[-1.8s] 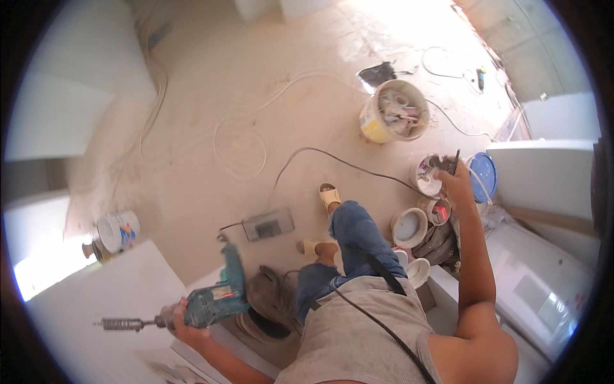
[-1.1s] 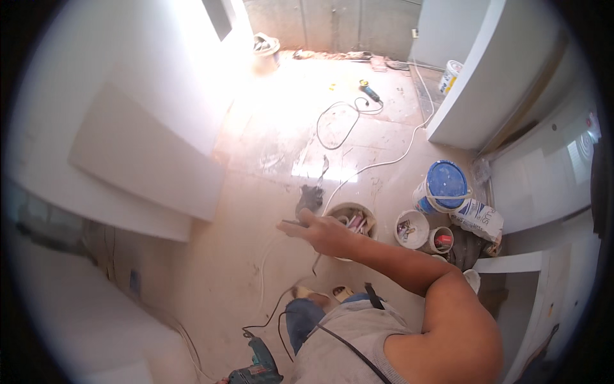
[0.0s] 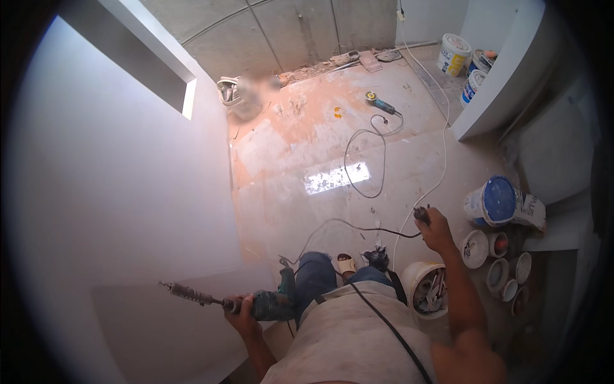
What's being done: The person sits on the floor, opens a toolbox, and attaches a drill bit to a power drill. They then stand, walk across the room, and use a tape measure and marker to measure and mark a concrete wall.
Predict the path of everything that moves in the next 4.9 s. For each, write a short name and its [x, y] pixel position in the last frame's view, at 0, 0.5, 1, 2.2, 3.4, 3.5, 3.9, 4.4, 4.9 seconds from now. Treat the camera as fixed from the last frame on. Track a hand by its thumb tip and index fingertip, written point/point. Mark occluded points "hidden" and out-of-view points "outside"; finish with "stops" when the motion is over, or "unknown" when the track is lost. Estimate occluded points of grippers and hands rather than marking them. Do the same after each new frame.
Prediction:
teal power drill with hole-saw bit: [270, 305] [260, 187] [324, 101] [424, 15] [459, 53] [461, 52] [458, 45] stops
drill's black cord plug: [422, 216] [439, 269] [463, 231] [483, 62] [456, 58] [456, 58] [447, 46] [414, 21] hidden
white extension socket with white cord: [401, 14] [401, 14] [401, 14] [401, 14] [401, 14] [401, 14] [401, 14] [405, 18] [418, 16]
black power cable with plug: hidden hidden hidden [401, 13] [401, 13] [401, 13] [401, 13] [404, 17] [418, 9]
left hand: [248, 298]/[238, 297] [253, 173]/[245, 171] [323, 92]/[317, 89] [423, 12]/[420, 12] [462, 47]/[456, 47] [462, 46]/[457, 45] [412, 37]/[407, 37] [404, 24]/[401, 22] [417, 18]/[418, 18]
right hand: [417, 222]/[422, 217] [431, 266]/[435, 264] [457, 227]/[462, 230] [479, 59]/[481, 64] [452, 54]/[455, 58] [453, 55]/[456, 58] [442, 44]/[444, 47] [414, 21]/[413, 20] [420, 16]/[421, 18]

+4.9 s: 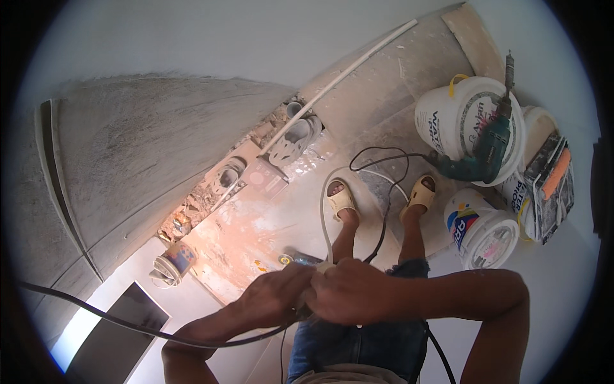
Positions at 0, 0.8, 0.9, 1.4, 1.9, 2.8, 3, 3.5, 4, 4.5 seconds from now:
drill's black cord plug: hidden hidden hidden hidden [411, 237] [348, 247] [345, 244] [347, 217] hidden hidden
white extension socket with white cord: [317, 278] [348, 328] [348, 334] [350, 355] [312, 283] [333, 252] [343, 251] [360, 227] [384, 190] [396, 202]
black power cable with plug: [301, 312] [336, 365] [336, 345] [329, 214] [318, 104] stops
left hand: [311, 306]/[317, 273] [335, 364]/[340, 344] [335, 375]/[346, 345] outside/[330, 365] [309, 301]/[302, 269] [307, 239]/[322, 206] [319, 230]/[333, 208] [330, 204]/[335, 191] [377, 197]/[369, 174] [408, 182]/[399, 166]
right hand: [320, 306]/[326, 298] [362, 365]/[356, 354] [355, 377]/[355, 365] outside [410, 250]/[408, 217] [341, 263]/[341, 242] [345, 258]/[344, 237] [351, 230]/[355, 220] [408, 239]/[412, 235] [418, 285]/[425, 274]

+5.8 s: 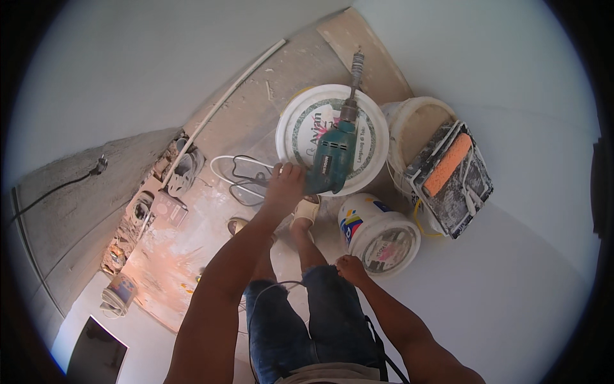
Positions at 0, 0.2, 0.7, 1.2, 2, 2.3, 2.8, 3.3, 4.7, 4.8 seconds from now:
teal power drill with hole-saw bit: [334, 158] [335, 157] [336, 161] [329, 167] [303, 194] [303, 194] hidden hidden hidden hidden
left hand: [301, 191]/[304, 167] [299, 191]/[302, 166] [301, 179]/[305, 157] [305, 198]/[299, 167] [263, 328]/[268, 322] [243, 327]/[250, 322] [261, 350]/[269, 341] [278, 356]/[284, 351] outside outside
right hand: [334, 264]/[336, 264] [331, 261]/[331, 265] [335, 260]/[336, 262] [340, 264]/[343, 262] [339, 292]/[347, 286] [285, 268]/[299, 266] [199, 290]/[209, 279] [197, 322]/[190, 315] [233, 372]/[232, 372] [240, 377]/[239, 377]

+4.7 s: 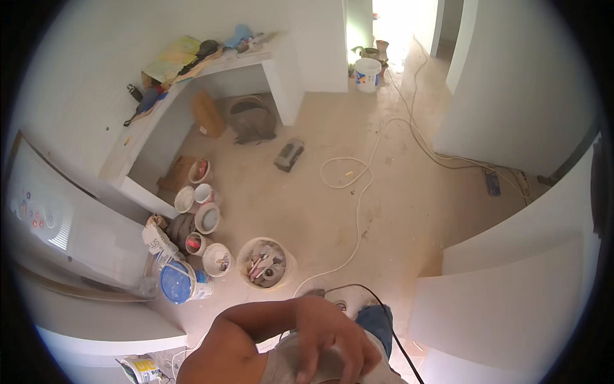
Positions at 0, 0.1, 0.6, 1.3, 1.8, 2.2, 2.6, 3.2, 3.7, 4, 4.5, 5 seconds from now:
green and black tape measure: [243, 46] [243, 46] [243, 46] [243, 46] [243, 46] [243, 46] [240, 48] [237, 50] [316, 63] [319, 77] [333, 94] [323, 85]
black and white marker: hidden hidden hidden hidden [250, 42] [250, 42] [250, 42] [250, 42] [248, 48] [257, 33] [283, 66] [266, 73]
left hand: [305, 383]/[328, 383] [353, 333]/[379, 335] [441, 71]/[437, 88] [347, 45]/[347, 49] [306, 64]/[299, 68] [258, 62]/[251, 61] [236, 58]/[233, 51] [243, 56]/[233, 62] [315, 62]/[312, 69] [319, 78]/[317, 84] [334, 102]/[331, 102] [324, 91]/[321, 96]
right hand: [378, 358]/[377, 360] [389, 341]/[387, 344] [461, 219]/[458, 224] [412, 153]/[413, 157] [372, 80]/[373, 83] [332, 66]/[334, 69] [302, 46]/[304, 48] [262, 36]/[261, 38] [250, 48]/[248, 48] [250, 35]/[248, 37] [287, 66]/[284, 68] [266, 74]/[266, 80]

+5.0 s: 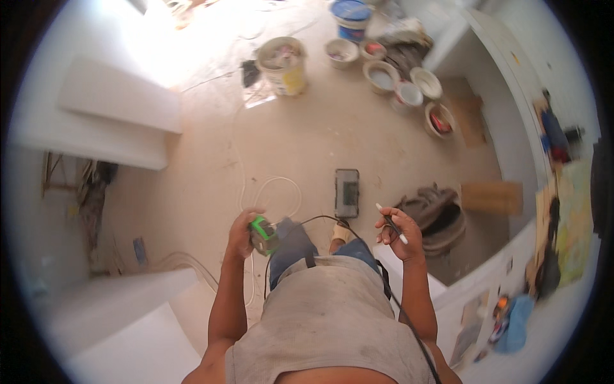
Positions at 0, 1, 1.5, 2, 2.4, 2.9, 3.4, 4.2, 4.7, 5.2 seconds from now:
green and black tape measure: [262, 234] [169, 106] [156, 53] [151, 22] [152, 17] outside outside outside [200, 5] outside
black and white marker: [391, 224] [194, 76] [191, 18] [165, 18] [165, 13] outside outside [263, 2] outside outside
left hand: [251, 212]/[261, 213] [182, 100]/[183, 105] [162, 49]/[165, 56] [158, 21]/[162, 25] [161, 15]/[162, 19] outside outside outside [208, 2]/[205, 7] outside
right hand: [389, 222]/[383, 211] [185, 84]/[188, 91] [186, 20]/[187, 24] [173, 18]/[170, 19] [172, 13]/[173, 13] outside outside [259, 7]/[257, 8] outside outside

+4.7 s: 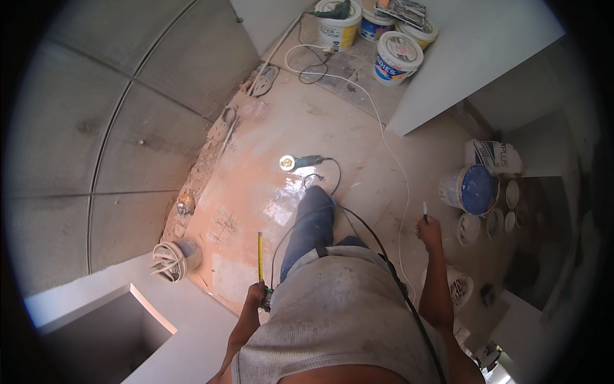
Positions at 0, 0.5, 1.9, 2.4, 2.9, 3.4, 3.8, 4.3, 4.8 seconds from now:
teal power drill with hole-saw bit: [338, 12] [338, 12] [340, 23] outside outside outside outside stops
green and black tape measure: [267, 299] [267, 206] [316, 60] [313, 0] outside stops
black and white marker: [426, 213] [408, 131] [353, 5] outside outside outside outside outside outside
left hand: [261, 279]/[267, 287] [260, 184]/[266, 195] [308, 62]/[314, 69] outside/[308, 5] outside outside stops
right hand: [418, 218]/[417, 222] [402, 130]/[407, 142] [346, 6]/[348, 8] outside outside outside outside outside outside

